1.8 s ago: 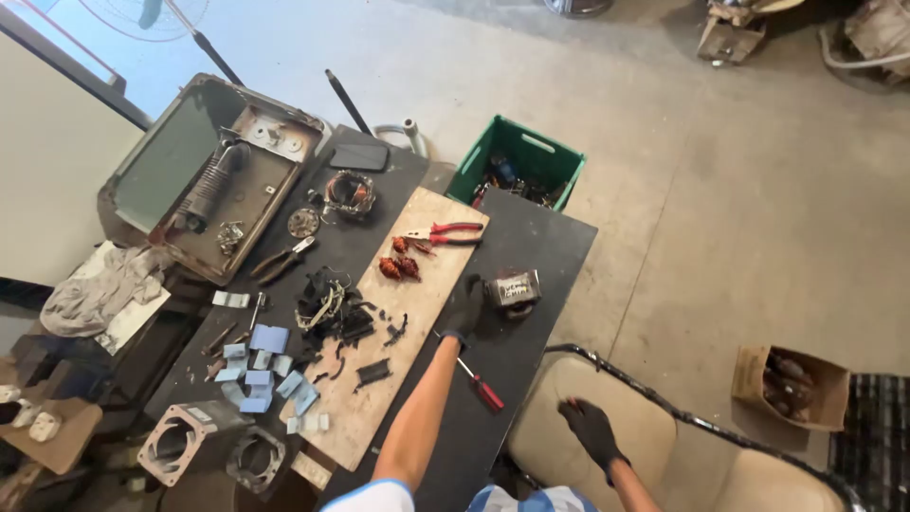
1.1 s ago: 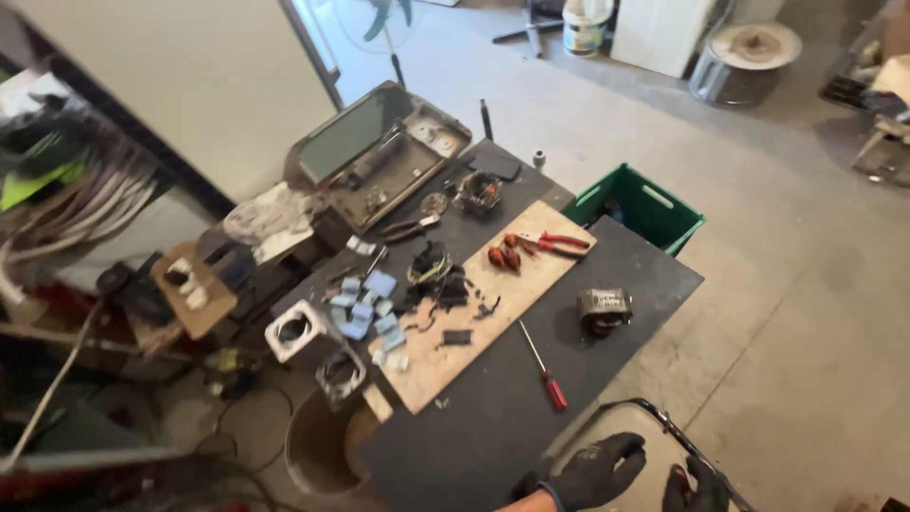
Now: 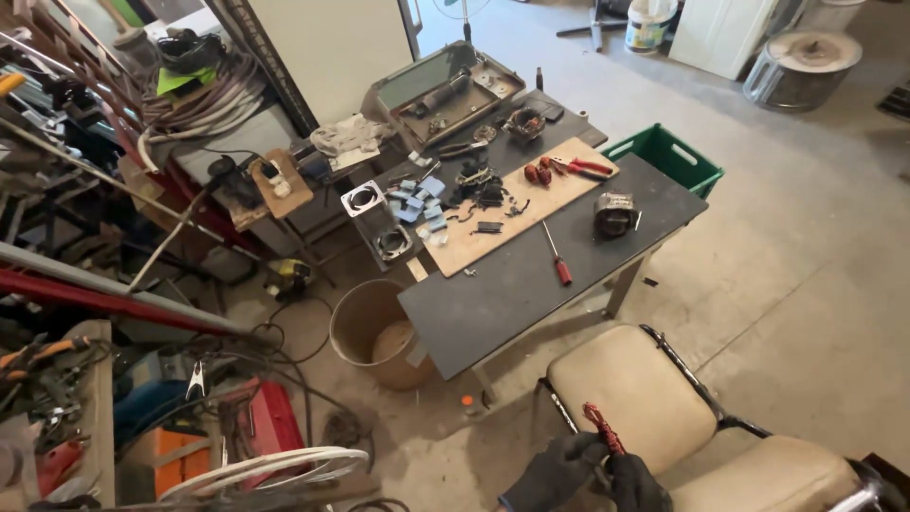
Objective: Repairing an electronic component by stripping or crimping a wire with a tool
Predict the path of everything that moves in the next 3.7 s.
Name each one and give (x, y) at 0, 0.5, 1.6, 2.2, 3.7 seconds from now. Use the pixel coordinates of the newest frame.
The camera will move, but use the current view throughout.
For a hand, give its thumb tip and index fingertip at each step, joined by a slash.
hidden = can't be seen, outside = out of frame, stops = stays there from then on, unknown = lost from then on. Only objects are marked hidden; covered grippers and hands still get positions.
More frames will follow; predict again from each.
coiled copper wire bundle: (604, 430) (582, 485) outside outside outside
left hand: (604, 445)/(609, 452) (588, 499)/(597, 497) outside outside outside
right hand: (602, 472)/(617, 451) outside/(602, 508) outside outside outside

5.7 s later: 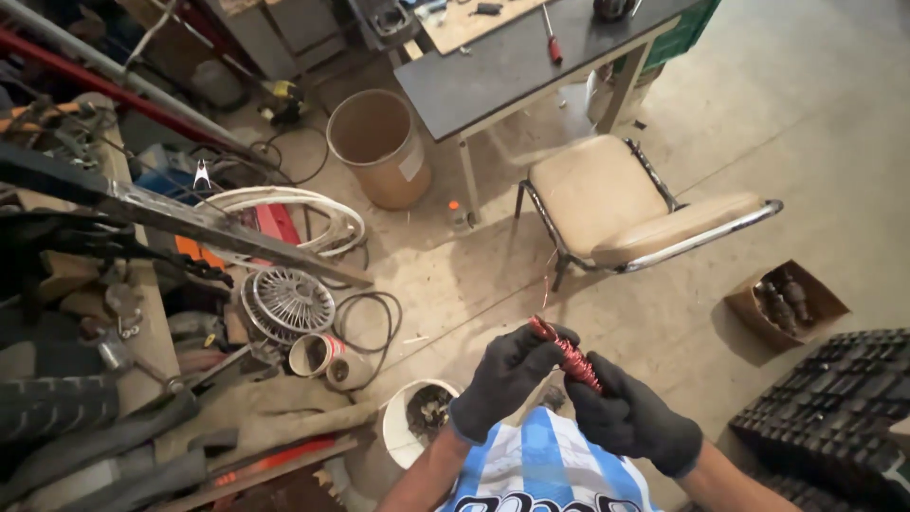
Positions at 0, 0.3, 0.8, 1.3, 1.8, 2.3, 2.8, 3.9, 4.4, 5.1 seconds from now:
coiled copper wire bundle: (567, 354) (551, 344) (553, 362) (554, 342) (579, 309) (593, 284) (604, 265) (615, 242) (600, 201) (571, 177)
left hand: (556, 344)/(569, 337) (540, 334)/(548, 344) (561, 374)/(569, 355) (563, 349)/(565, 330) (586, 308)/(592, 301) (598, 283)/(606, 280) (607, 264)/(619, 268) (619, 230)/(629, 232) (595, 185)/(606, 191) (570, 152)/(576, 169)
right hand: (591, 352)/(606, 402) (550, 383)/(559, 332) (576, 361)/(583, 404) (585, 342)/(580, 362) (602, 330)/(591, 343) (612, 316)/(609, 296) (615, 290)/(623, 293) (620, 278)/(609, 257) (614, 212)/(614, 235) (566, 209)/(579, 174)

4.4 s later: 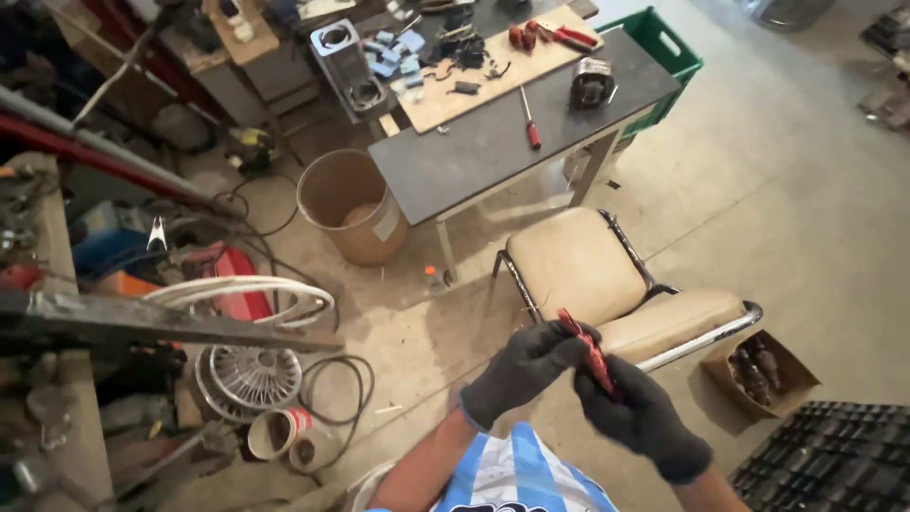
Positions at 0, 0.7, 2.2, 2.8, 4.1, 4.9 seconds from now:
coiled copper wire bundle: (590, 353) (558, 321) (521, 277) (549, 251) (546, 270) (542, 256)
left hand: (585, 345)/(597, 347) (558, 303)/(564, 320) (515, 264)/(528, 270) (548, 246)/(544, 254) (543, 258)/(546, 270) (543, 246)/(548, 260)
right hand: (605, 362)/(605, 384) (553, 349)/(566, 309) (541, 293)/(517, 306) (548, 269)/(534, 276) (545, 308)/(548, 263) (552, 288)/(547, 281)

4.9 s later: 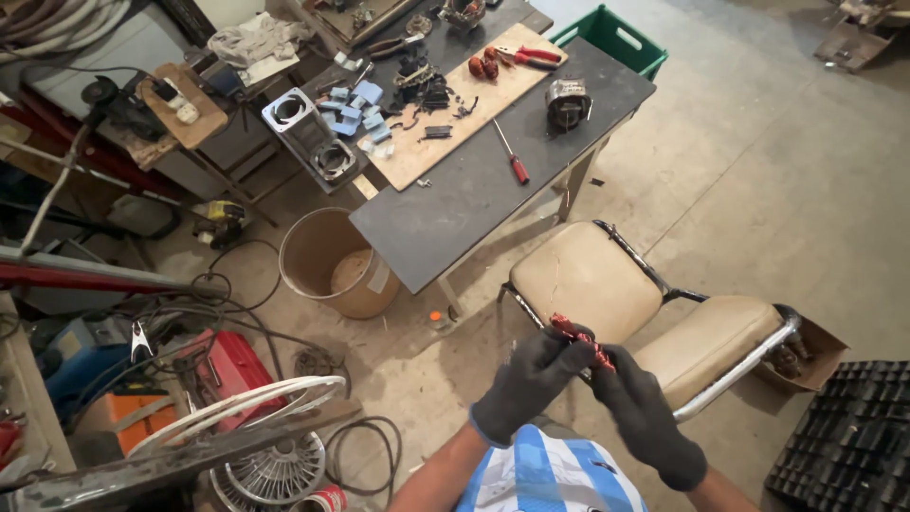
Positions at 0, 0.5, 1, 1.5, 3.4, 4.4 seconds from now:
coiled copper wire bundle: (583, 344) (583, 331) (601, 326) (603, 302) (580, 251) (567, 274)
left hand: (590, 346)/(596, 357) (590, 330)/(589, 336) (600, 317)/(602, 319) (609, 290)/(615, 286) (587, 231)/(591, 245) (560, 254)/(562, 263)
right hand: (598, 371)/(589, 361) (583, 357)/(585, 324) (616, 337)/(611, 353) (610, 304)/(630, 339) (577, 294)/(576, 259) (545, 329)/(553, 291)

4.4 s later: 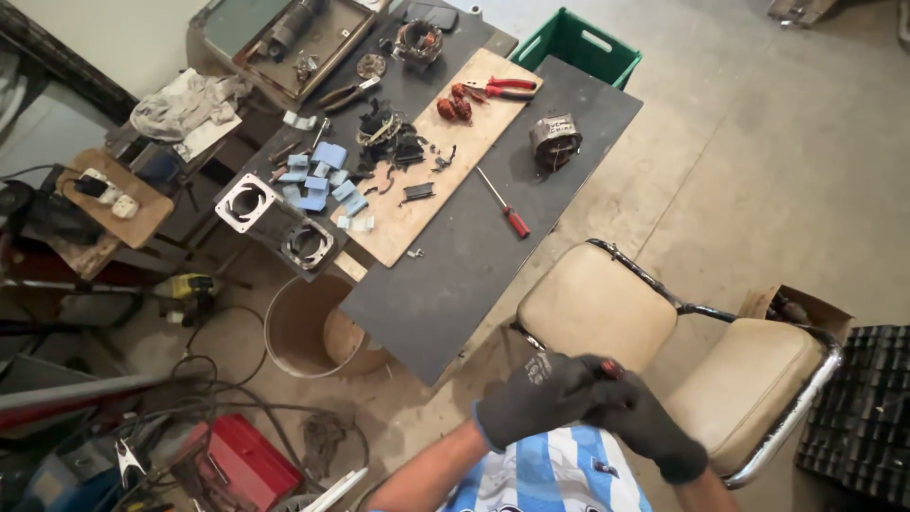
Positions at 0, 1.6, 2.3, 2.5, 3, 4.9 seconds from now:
coiled copper wire bundle: (610, 373) (633, 276) (626, 253) (646, 280) (622, 255) (600, 215)
left hand: (617, 388)/(614, 384) (652, 265)/(655, 275) (639, 234)/(637, 254) (659, 266)/(662, 272) (630, 237)/(630, 256) (608, 187)/(606, 210)
right hand: (588, 420)/(586, 371) (617, 313)/(617, 280) (618, 282)/(624, 256) (644, 339)/(650, 323) (601, 302)/(607, 296) (586, 252)/(609, 248)

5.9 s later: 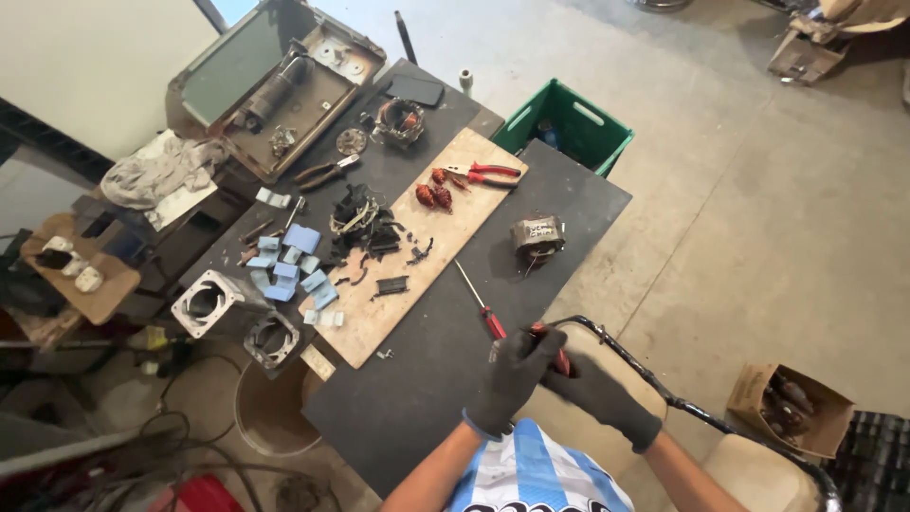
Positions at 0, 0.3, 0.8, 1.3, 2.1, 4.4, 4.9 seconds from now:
coiled copper wire bundle: (555, 350) (559, 343) (561, 329) (563, 360) (530, 374) hidden hidden
left hand: (556, 333)/(538, 353) (559, 330)/(556, 337) (560, 313)/(554, 318) (552, 353)/(551, 322) (504, 376)/(506, 393) (566, 241)/(549, 213) (565, 242)/(550, 213)
right hand: (539, 377)/(559, 366) (545, 368)/(573, 374) (548, 351)/(564, 328) (560, 393)/(591, 382) (537, 374)/(549, 372) unknown

